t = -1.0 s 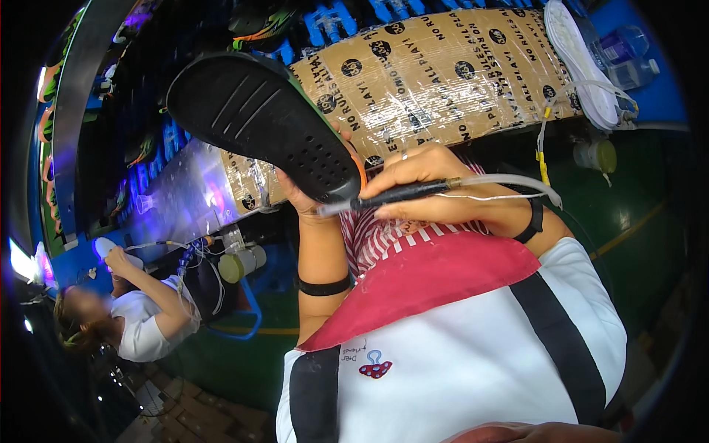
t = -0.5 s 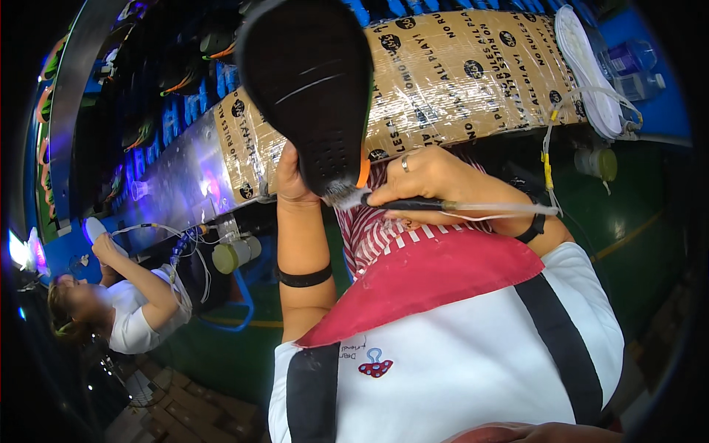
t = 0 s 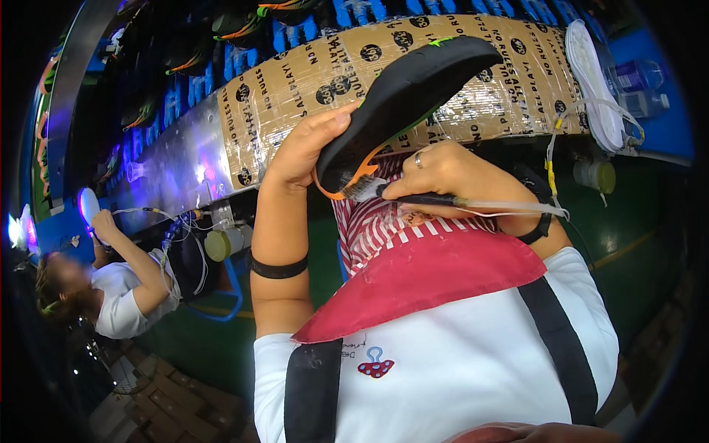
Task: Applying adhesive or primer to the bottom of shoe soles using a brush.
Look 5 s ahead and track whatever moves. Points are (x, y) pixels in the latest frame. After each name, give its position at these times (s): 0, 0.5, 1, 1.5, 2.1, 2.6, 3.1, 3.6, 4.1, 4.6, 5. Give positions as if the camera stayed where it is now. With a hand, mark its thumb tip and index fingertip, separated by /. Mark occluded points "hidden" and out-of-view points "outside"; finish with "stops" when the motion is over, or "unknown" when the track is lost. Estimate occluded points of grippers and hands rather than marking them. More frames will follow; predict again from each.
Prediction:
black shoe sole with orange and green trim: (397, 102) (395, 115) (271, 84) (342, 122) (371, 133) (369, 136) (358, 134) (339, 114) (351, 108) (315, 108) (291, 113)
black-handled glue brush with feed tube: (408, 196) (410, 188) (432, 139) (436, 118) (400, 84) (398, 90) (378, 118) (370, 167) (375, 144) (373, 177) (388, 193)
left hand: (345, 114)/(365, 105) (356, 117)/(371, 111) (264, 119)/(284, 85) (309, 143)/(353, 113) (336, 152)/(370, 128) (334, 150)/(370, 125) (332, 148)/(368, 122) (304, 155)/(352, 118) (327, 148)/(360, 119) (296, 153)/(349, 114) (275, 145)/(322, 98)
right hand: (411, 209)/(394, 196) (408, 205)/(395, 193) (435, 158)/(423, 133) (430, 126)/(422, 110) (386, 88)/(388, 72) (383, 98)/(389, 79) (371, 125)/(374, 108) (368, 171)/(363, 154) (368, 144)/(368, 123) (370, 188)/(360, 167) (384, 209)/(369, 188)

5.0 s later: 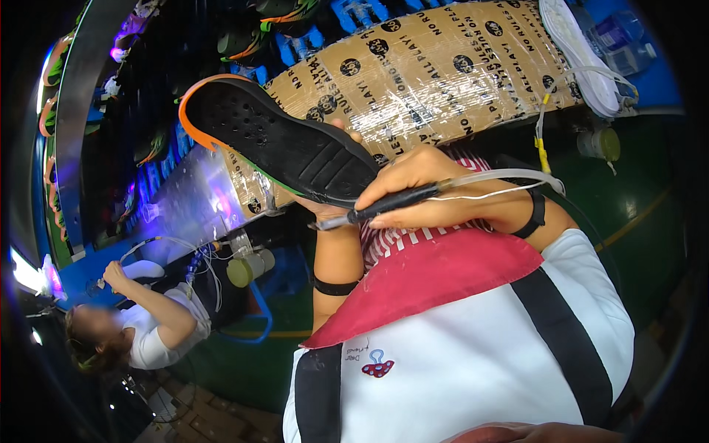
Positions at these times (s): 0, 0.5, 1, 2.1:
black shoe sole with orange and green trim: (284, 142) (278, 124) (343, 112) (371, 148)
black-handled glue brush with feed tube: (382, 206) (389, 205) (400, 215) (402, 200)
left hand: (275, 174)/(310, 122) (247, 180)/(291, 119) (284, 141)/(318, 116) (337, 120)/(353, 133)
right hand: (380, 222)/(364, 204) (390, 223)/(374, 208) (402, 227)/(383, 217) (408, 214)/(388, 205)

